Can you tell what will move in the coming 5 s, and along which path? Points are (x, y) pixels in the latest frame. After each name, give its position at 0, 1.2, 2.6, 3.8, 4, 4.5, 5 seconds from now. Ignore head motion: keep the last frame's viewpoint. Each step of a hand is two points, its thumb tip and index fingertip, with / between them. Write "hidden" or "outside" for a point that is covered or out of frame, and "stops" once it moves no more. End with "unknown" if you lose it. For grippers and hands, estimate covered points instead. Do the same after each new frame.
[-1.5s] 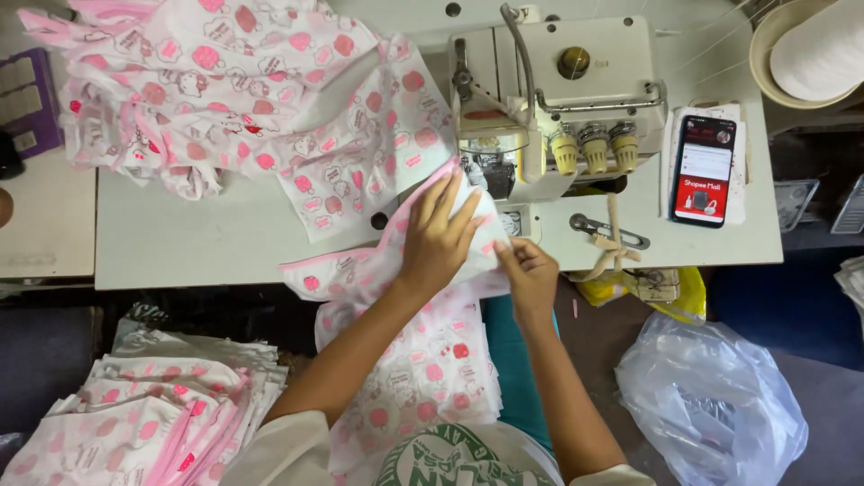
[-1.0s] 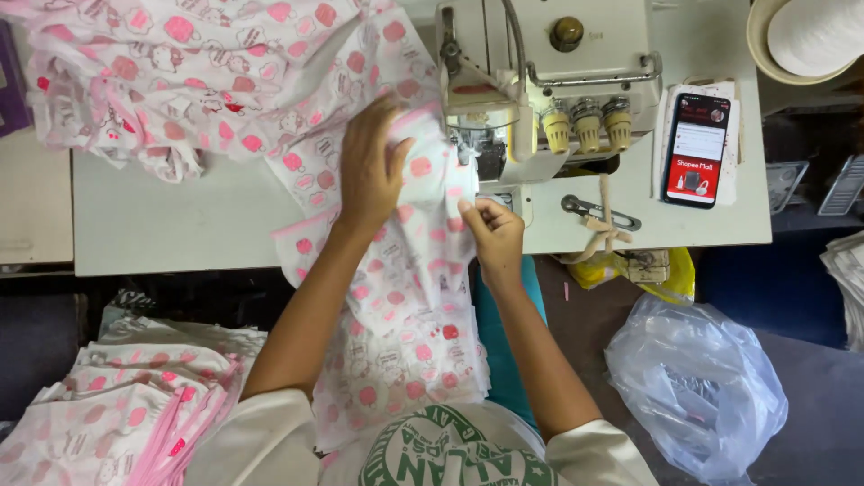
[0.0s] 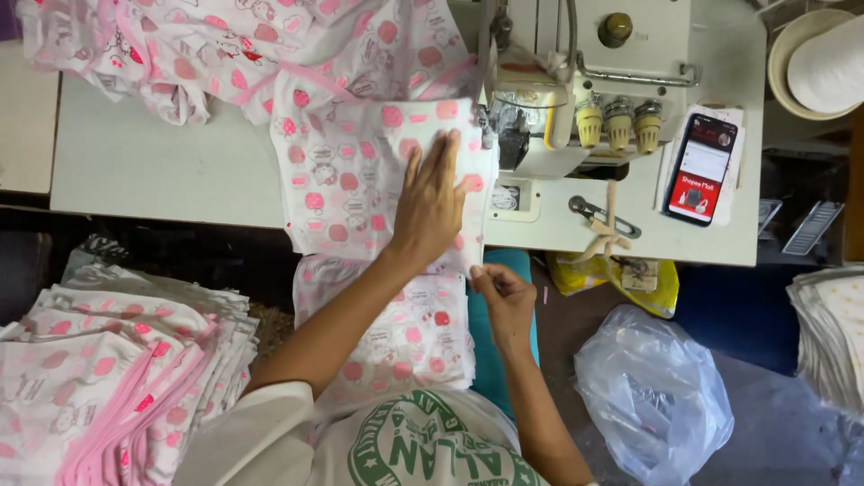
white and pink printed garment piece: (378, 178) (377, 49) (301, 79) stops
white and pink printed garment piece: (398, 331) (398, 331) (388, 355) (343, 395) outside outside outside
left hand: (469, 182)/(455, 136) outside (437, 307)/(433, 301) (364, 258)/(359, 255) (286, 298)/(277, 299) (76, 381)/(47, 369) (202, 320)/(188, 314)
right hand: (475, 269)/(473, 278) (536, 283)/(541, 315) (442, 270)/(442, 262) (406, 369)/(415, 356) (389, 400)/(401, 396) (422, 464)/(434, 451) (471, 398)/(473, 386)

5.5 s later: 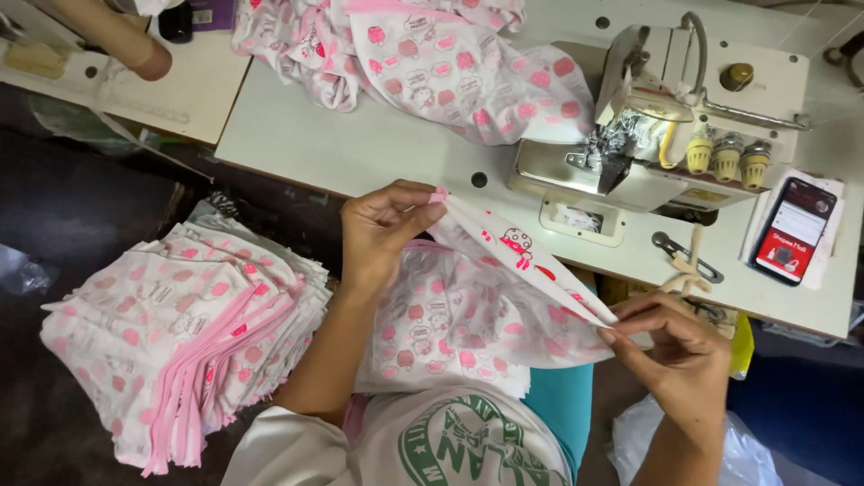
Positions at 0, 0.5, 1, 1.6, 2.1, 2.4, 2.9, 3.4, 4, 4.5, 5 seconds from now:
white and pink printed garment piece: (520, 283) (518, 221) (536, 192) (551, 182) (520, 160) (509, 165) (516, 155) (546, 88) (497, 100) (493, 123) (493, 123)
white and pink printed garment piece: (432, 331) (432, 331) (432, 331) (432, 331) (432, 331) (432, 331) (432, 331) (432, 331) (432, 331) (432, 331) (454, 328)
left hand: (441, 211)/(434, 198) (571, 149)/(567, 137) (602, 189)/(605, 165) (529, 196)/(505, 163) (536, 167)/(551, 149) (567, 197)/(572, 188) (570, 171)/(566, 133) (581, 82)/(572, 49) (426, 30)/(409, 9) (489, 262)/(490, 264) (506, 281)/(506, 278)
right hand: (603, 330)/(611, 332) (571, 283)/(585, 274) (597, 219)/(593, 220) (575, 203)/(571, 210) (539, 249)/(543, 262) (537, 253)/(534, 263) (553, 249)/(547, 255) (588, 178)/(589, 217) (633, 309)/(626, 333) (532, 331)/(532, 338) (537, 306)/(534, 303)

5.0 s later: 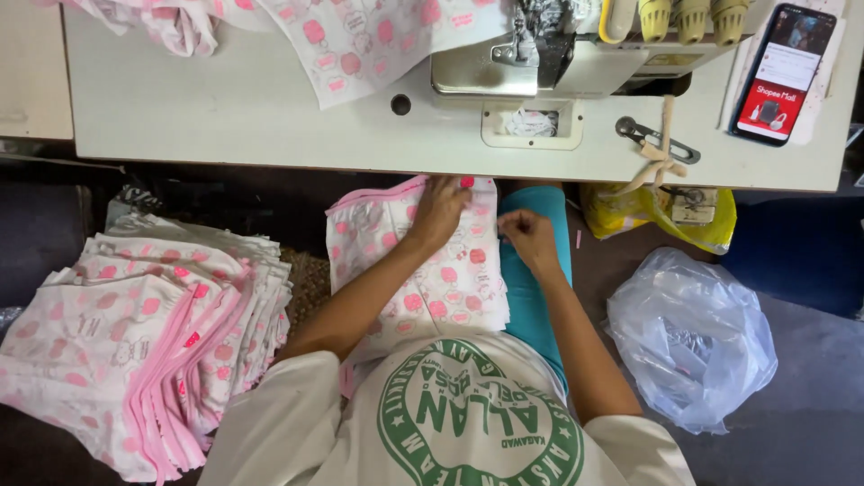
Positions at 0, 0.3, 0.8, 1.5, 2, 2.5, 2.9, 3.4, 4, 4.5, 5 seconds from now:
white and pink printed garment piece: (425, 263) (416, 267) (411, 290) (407, 294) (385, 374) (316, 270) (423, 98) (444, 76) (443, 76) (398, 45) outside
left hand: (465, 204)/(465, 200) (462, 252)/(463, 251) (462, 217)/(459, 211) (429, 164)/(422, 157) (338, 195)/(324, 182) (397, 77)/(356, 46) (496, 25)/(494, 25) (513, 69)/(518, 52) (363, 100)/(348, 68) (495, 91)/(484, 39) outside
right hand: (503, 223)/(498, 221) (478, 170)/(487, 165) (472, 210)/(475, 202) (469, 278)/(477, 277) (520, 276)/(540, 272) (516, 289)/(552, 270) (514, 130)/(543, 106) (531, 128)/(527, 137) (484, 155)/(484, 159) (492, 192)/(489, 198) (516, 78)/(512, 113)

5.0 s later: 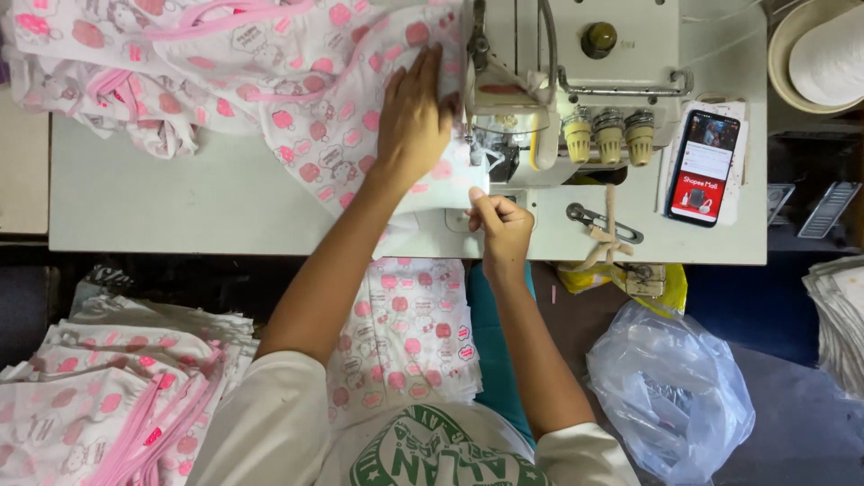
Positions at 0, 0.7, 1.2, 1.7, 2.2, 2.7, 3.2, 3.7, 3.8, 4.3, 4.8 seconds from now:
white and pink printed garment piece: (371, 121) (322, 81) (315, 141) (308, 201) stops
white and pink printed garment piece: (405, 335) (405, 335) (405, 335) (403, 344) (396, 339) (392, 362) (397, 343) (372, 360) (342, 397) (334, 387) (415, 352)
left hand: (448, 92)/(435, 48) (288, 51)/(265, 34) unknown
right hand: (475, 192)/(473, 221) (532, 291)/(525, 321) (453, 330)/(457, 335) (469, 299)/(466, 299) (444, 250)/(464, 232) (438, 302)/(439, 293) (454, 330)/(451, 331) (431, 425)/(437, 421) (424, 475)/(433, 460) (457, 473)/(469, 476) (517, 416)/(529, 422)

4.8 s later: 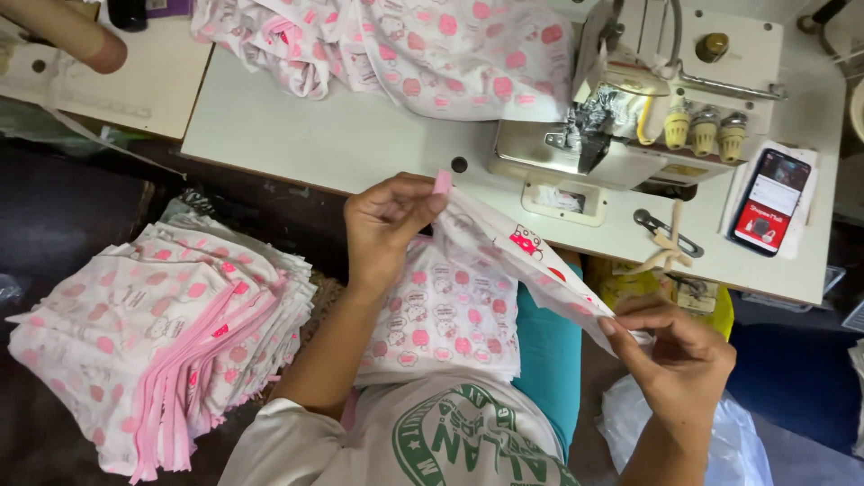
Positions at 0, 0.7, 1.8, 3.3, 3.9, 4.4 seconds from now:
white and pink printed garment piece: (513, 263) (510, 170) (534, 151) (516, 16) (479, 72) (479, 72)
left hand: (443, 200)/(435, 189) (559, 131)/(553, 126) (458, 178)/(453, 160) (433, 43)/(439, 23) (445, 154)/(449, 154) (500, 249)/(499, 246)
right hand: (603, 320)/(614, 325) (558, 209)/(570, 203) (548, 199)/(551, 216) (600, 259)/(599, 284) (503, 305)/(520, 295) (492, 334)/(503, 316)

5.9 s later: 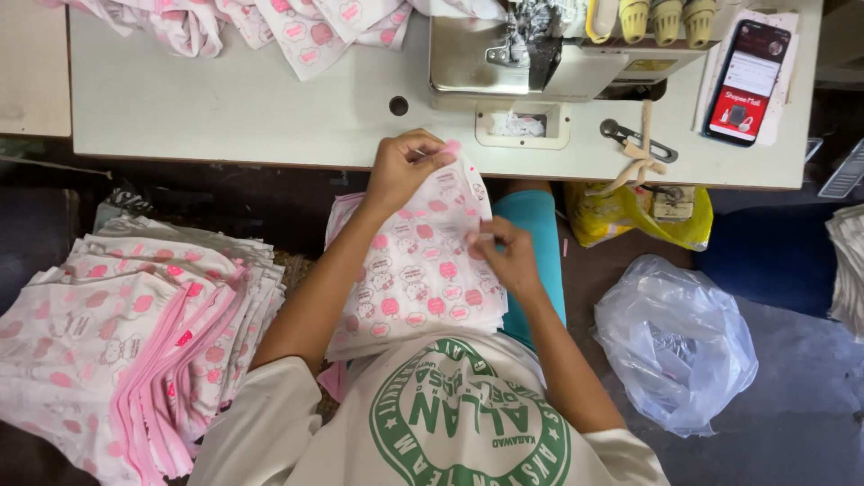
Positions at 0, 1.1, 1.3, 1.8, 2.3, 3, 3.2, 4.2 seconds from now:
white and pink printed garment piece: (421, 250) (409, 209) (453, 223) (452, 173) (420, 133) (441, 109) (424, 104) outside
left hand: (456, 159)/(449, 152) (313, 159)/(295, 153) (351, 161)/(342, 152) (497, 17)/(494, 5) (514, 89)/(518, 63) (436, 111)/(415, 76) (352, 97)/(341, 65) outside
right hand: (466, 236)/(470, 230) (539, 249)/(550, 255) (570, 251)/(592, 242) (531, 210)/(543, 201) (511, 136)/(508, 136) (500, 118)/(501, 119) (487, 141)/(491, 141) (520, 80)/(532, 121)

